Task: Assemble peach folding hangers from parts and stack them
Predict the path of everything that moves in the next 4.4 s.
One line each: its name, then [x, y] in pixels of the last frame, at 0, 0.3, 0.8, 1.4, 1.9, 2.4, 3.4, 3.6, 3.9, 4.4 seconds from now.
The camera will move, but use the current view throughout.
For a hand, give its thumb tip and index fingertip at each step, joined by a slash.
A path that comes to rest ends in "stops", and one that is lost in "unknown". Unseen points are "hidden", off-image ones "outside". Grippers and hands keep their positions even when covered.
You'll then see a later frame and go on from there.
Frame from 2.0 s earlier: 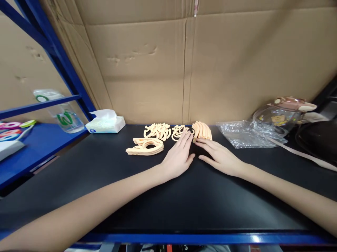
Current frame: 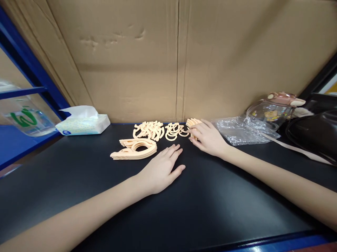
pair of long peach hanger arms: [203, 128] [203, 128] [203, 128] [203, 125] [201, 120] [198, 160] [192, 161] [192, 163] [193, 164] [192, 166]
left hand: [185, 166]/[183, 151] [185, 166]/[183, 151] [185, 166]/[183, 151] [185, 167]/[183, 151] [183, 165]/[180, 142] [184, 163]/[184, 148] [181, 164]/[183, 161] [181, 164]/[182, 163] [182, 167]/[182, 164] [178, 171]/[179, 167]
right hand: [192, 136]/[189, 133] [207, 120]/[207, 118] [195, 123]/[203, 123] [198, 123]/[203, 118] [201, 121]/[201, 105] [199, 159]/[187, 145] [194, 165]/[189, 160] [194, 167]/[190, 161] [193, 170]/[190, 163] [191, 173]/[188, 163]

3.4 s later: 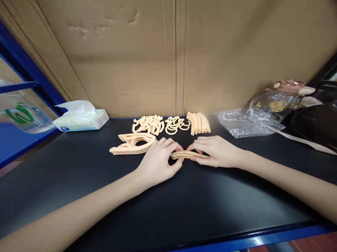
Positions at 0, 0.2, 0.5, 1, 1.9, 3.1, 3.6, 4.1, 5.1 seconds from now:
pair of long peach hanger arms: [192, 155] [192, 157] [193, 158] [192, 160] [193, 164] [191, 168] stops
peach hanger hook: [170, 130] [170, 130] [170, 130] [170, 130] [170, 130] [170, 130] [174, 129] [187, 148] [204, 148]
left hand: [181, 158]/[182, 155] [181, 158]/[181, 157] [181, 161]/[182, 158] [177, 165]/[178, 161] [181, 167]/[179, 163] [169, 141]/[170, 140] [171, 130]/[169, 134] [184, 150]/[179, 152] [142, 122]/[145, 120]
right hand: [194, 159]/[189, 154] [194, 161]/[190, 155] [193, 164]/[190, 157] [190, 166]/[188, 156] [189, 154]/[186, 155] [192, 154]/[188, 152] [193, 154]/[188, 152] [191, 150]/[189, 148] [211, 146]/[208, 149]

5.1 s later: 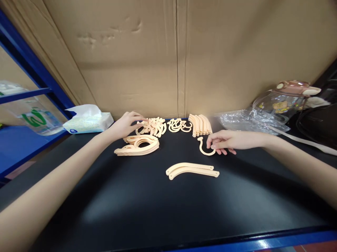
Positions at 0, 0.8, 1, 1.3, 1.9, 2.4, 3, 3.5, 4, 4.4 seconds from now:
short notched peach hanger piece: hidden hidden hidden [144, 126] [181, 149] [181, 148] [181, 148] [181, 148] hidden hidden
short notched peach hanger piece: hidden hidden hidden hidden hidden hidden hidden [156, 119] [184, 147] [183, 147]
left hand: [145, 124]/[148, 122] [148, 126]/[145, 127] [148, 126]/[145, 127] [153, 124]/[150, 124] [177, 150]/[174, 153] [182, 153]/[176, 153] [154, 124]/[155, 124] [158, 121]/[155, 121] [178, 151]/[174, 154] [180, 154]/[176, 155]
right hand: [212, 148]/[210, 150] [215, 159]/[220, 155] [216, 160]/[221, 156] [217, 161]/[216, 156] [217, 161]/[220, 156] [217, 161]/[219, 157] [216, 157]/[215, 154] [214, 156]/[214, 154] stops

